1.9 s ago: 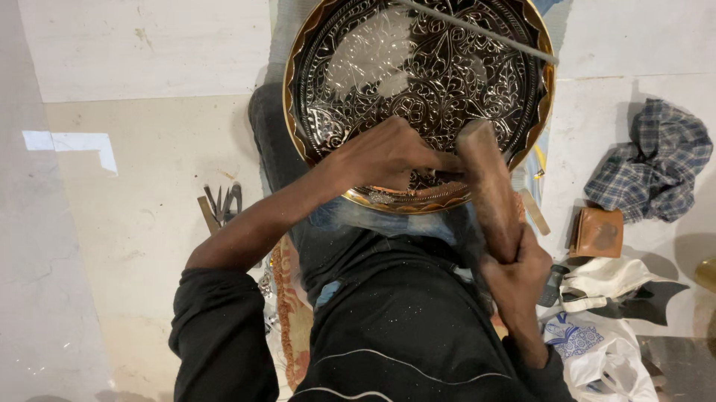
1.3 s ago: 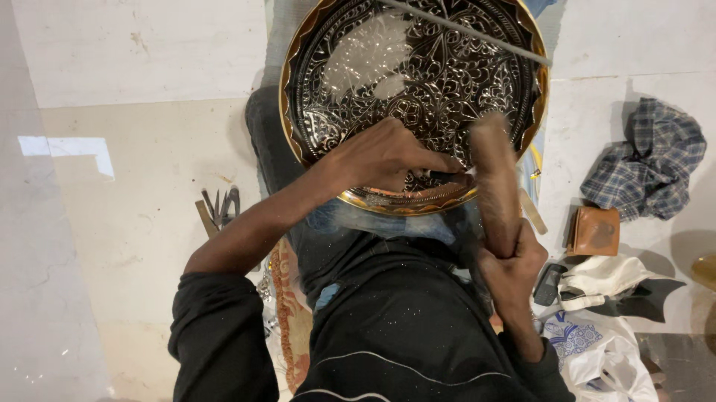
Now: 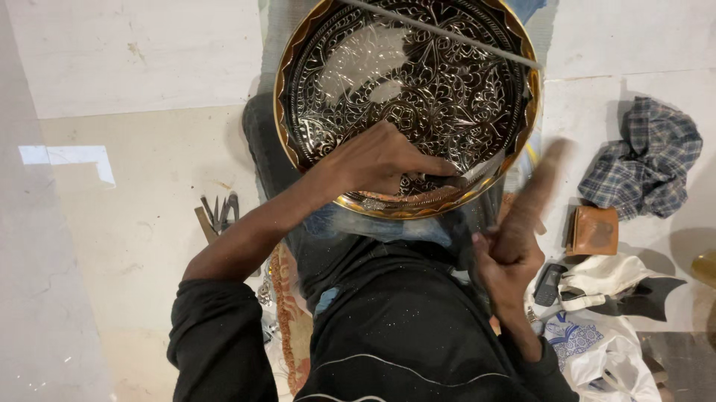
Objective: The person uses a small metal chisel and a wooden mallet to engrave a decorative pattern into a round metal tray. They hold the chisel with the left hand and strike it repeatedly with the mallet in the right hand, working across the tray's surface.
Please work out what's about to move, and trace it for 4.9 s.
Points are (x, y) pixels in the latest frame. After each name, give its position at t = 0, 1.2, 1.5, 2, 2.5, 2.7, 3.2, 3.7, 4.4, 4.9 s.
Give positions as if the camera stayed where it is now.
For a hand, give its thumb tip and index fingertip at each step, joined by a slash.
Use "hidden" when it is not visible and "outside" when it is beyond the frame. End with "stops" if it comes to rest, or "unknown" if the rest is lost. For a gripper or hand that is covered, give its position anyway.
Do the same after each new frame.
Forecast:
round black and gold engraved metal tray: (407, 89) (407, 89) (407, 89) (407, 89) (407, 89) (407, 89) (407, 89) (407, 89) (422, 97) (423, 95)
wooden stick mallet: (534, 201) (564, 230) (560, 224) (538, 223) (499, 209) (501, 209) (502, 210) (546, 225) (512, 209) (553, 177)
thin metal engraving chisel: (444, 181) (442, 180) (443, 180) (443, 180) (442, 177) (442, 177) (445, 177) (397, 123) (306, 195) (261, 231)
short dark metal punch: hidden hidden hidden hidden hidden hidden hidden (242, 236) (227, 176) (398, 126)
left hand: (400, 162)/(457, 171) (394, 161)/(450, 169) (399, 161)/(454, 170) (397, 159)/(455, 168) (396, 161)/(454, 168) (396, 163)/(454, 167) (401, 158)/(456, 172) (386, 125)/(414, 123) (254, 182)/(234, 168) (387, 139)/(406, 114)
right hand: (481, 240)/(495, 234) (496, 241)/(514, 242) (504, 236)/(521, 249) (505, 248)/(517, 249) (506, 241)/(518, 240) (502, 247)/(519, 244) (506, 244)/(519, 247) (490, 248)/(498, 247) (481, 220)/(485, 216) (492, 236)/(503, 229)

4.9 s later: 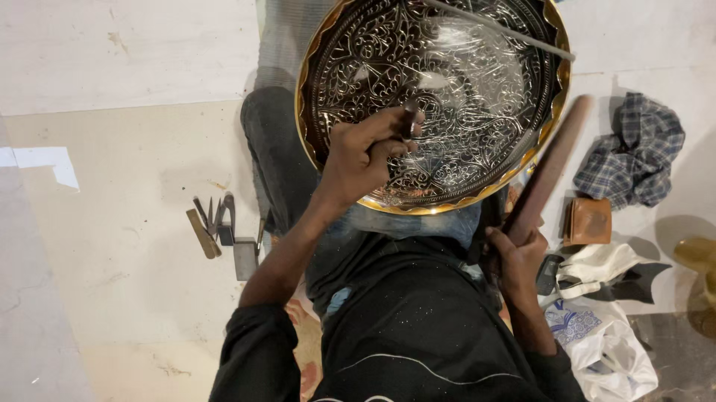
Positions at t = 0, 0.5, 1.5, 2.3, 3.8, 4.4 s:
wooden stick mallet: (549, 170) (495, 150) (411, 103) (397, 114) (409, 110) (408, 131)
short dark metal punch: (409, 121) (417, 140) (407, 147) (391, 151) (394, 152) hidden
left hand: (394, 134)/(415, 108) (385, 155)/(417, 126) (377, 154)/(400, 130) (371, 157)/(400, 130) (367, 171)/(397, 140) (372, 167)/(394, 151)
right hand: (492, 229)/(501, 222) (483, 229)/(497, 208) (505, 197)/(519, 167) (489, 198)/(503, 163) (485, 207)/(499, 174) (480, 212)/(493, 175)

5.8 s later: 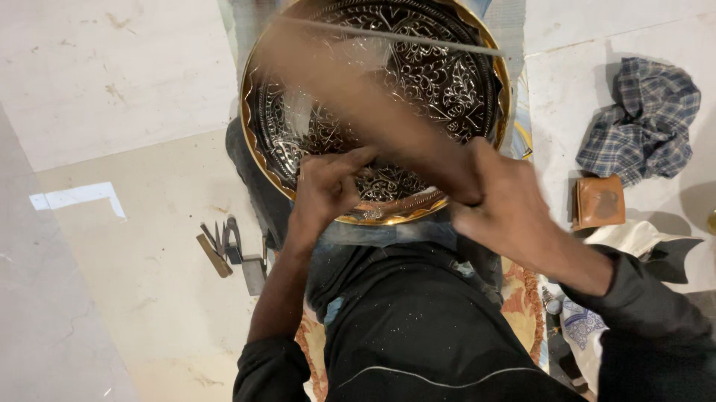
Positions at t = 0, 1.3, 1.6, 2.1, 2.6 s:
round black and gold engraved metal tray: (375, 104) (384, 104) (390, 99) stops
wooden stick mallet: (369, 112) (462, 121) (475, 117) (414, 117) (389, 133)
short dark metal punch: (370, 161) (388, 199) (393, 147) (395, 151) (379, 160)
left hand: (346, 174)/(371, 152) (390, 197)/(402, 193) (363, 165)/(385, 135) (361, 166)/(386, 139) (359, 161)/(386, 136)
right hand: (461, 203)/(477, 170) (432, 221)/(447, 199) (444, 216)/(460, 201) (477, 202)/(478, 166) (490, 194)/(501, 160)

